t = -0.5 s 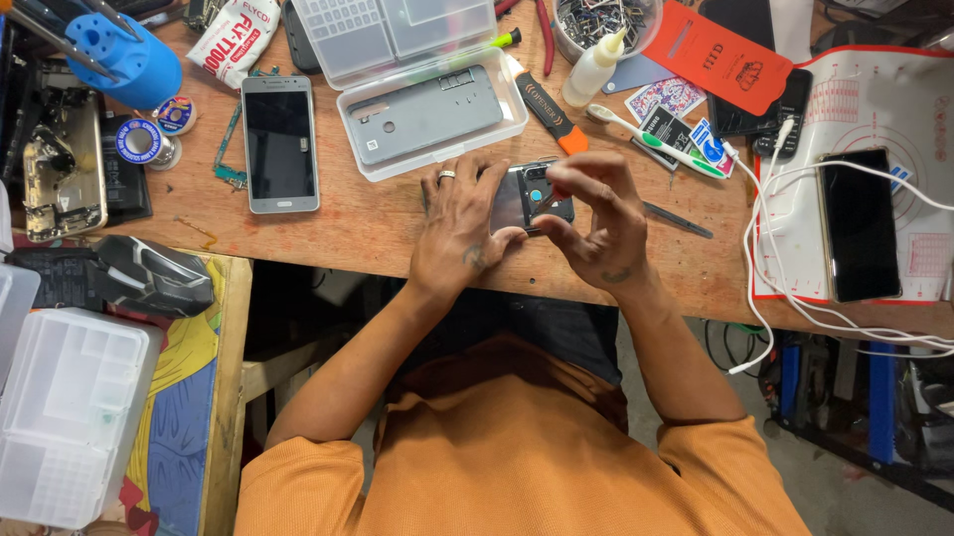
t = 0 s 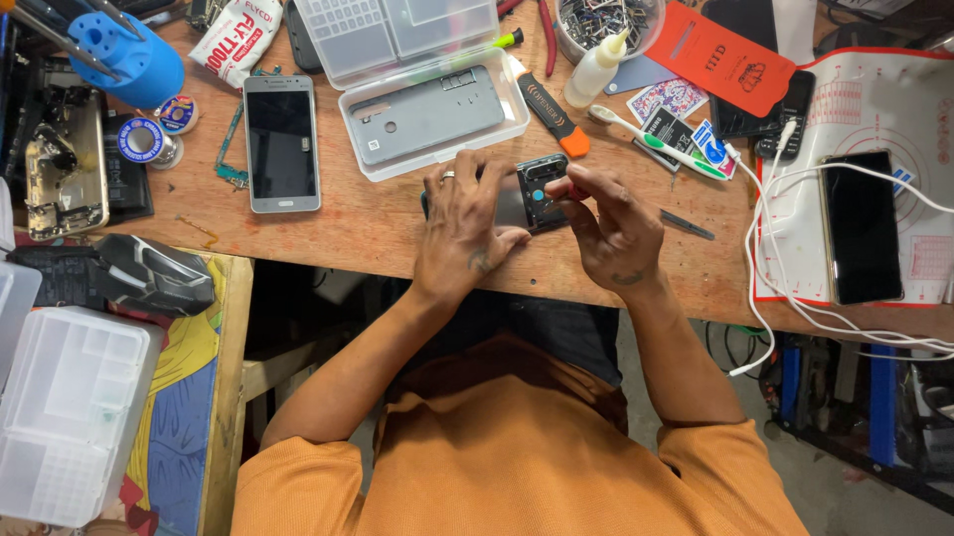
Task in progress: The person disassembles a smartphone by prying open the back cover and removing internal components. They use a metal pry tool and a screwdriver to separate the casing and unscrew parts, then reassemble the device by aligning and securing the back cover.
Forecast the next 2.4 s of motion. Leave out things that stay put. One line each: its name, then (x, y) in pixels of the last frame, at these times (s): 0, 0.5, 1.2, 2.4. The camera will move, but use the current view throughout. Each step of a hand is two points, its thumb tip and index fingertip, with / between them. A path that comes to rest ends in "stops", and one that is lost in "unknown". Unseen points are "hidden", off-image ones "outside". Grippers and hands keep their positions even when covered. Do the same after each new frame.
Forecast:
teal-edged smartphone with exposed internals: (510, 199) (506, 182) (505, 169) (486, 159)
red-capped precision screwdriver: (566, 191) (601, 183) (620, 173) (535, 196)
left hand: (529, 243)/(511, 165) (495, 189)/(515, 161) (509, 181)/(509, 167) (487, 159)/(484, 135)
right hand: (562, 205)/(574, 167) (599, 191)/(620, 156) (608, 182)/(620, 142) (552, 206)/(541, 191)

